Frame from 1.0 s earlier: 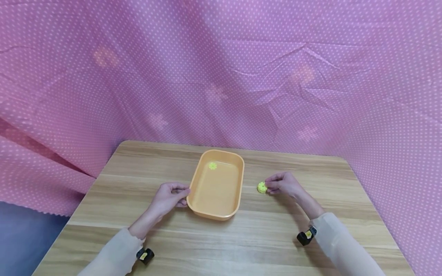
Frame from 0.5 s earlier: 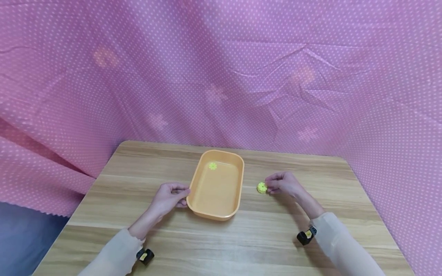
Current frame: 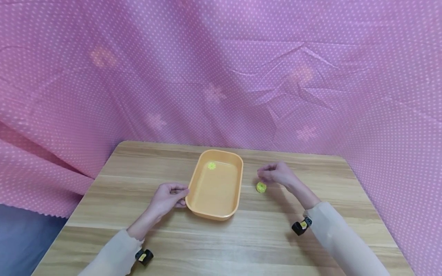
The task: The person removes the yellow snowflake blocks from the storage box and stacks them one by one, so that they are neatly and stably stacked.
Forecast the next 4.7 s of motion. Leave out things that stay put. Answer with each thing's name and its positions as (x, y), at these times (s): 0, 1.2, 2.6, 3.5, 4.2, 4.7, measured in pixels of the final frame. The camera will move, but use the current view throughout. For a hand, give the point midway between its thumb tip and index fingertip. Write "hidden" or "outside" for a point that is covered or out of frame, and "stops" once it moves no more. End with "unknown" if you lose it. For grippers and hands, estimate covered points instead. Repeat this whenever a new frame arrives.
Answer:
yellow snowflake block: (211, 166) (211, 166) (210, 166) (206, 170) (206, 174) (208, 175)
right hand: (255, 173) (218, 162) (210, 164) (205, 171) (204, 175) (207, 174)

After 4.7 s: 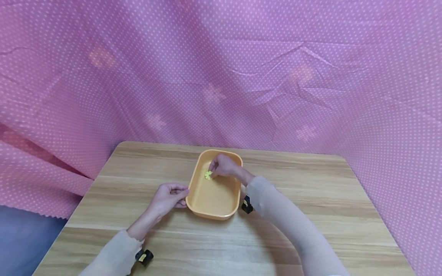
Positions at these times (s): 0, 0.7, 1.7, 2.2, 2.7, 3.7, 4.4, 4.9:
yellow snowflake block: (208, 175) (211, 174) (225, 175) (237, 174) (251, 177) (262, 180) (260, 183) (261, 184)
right hand: (208, 174) (210, 172) (225, 173) (237, 173) (251, 176) (262, 179) stops

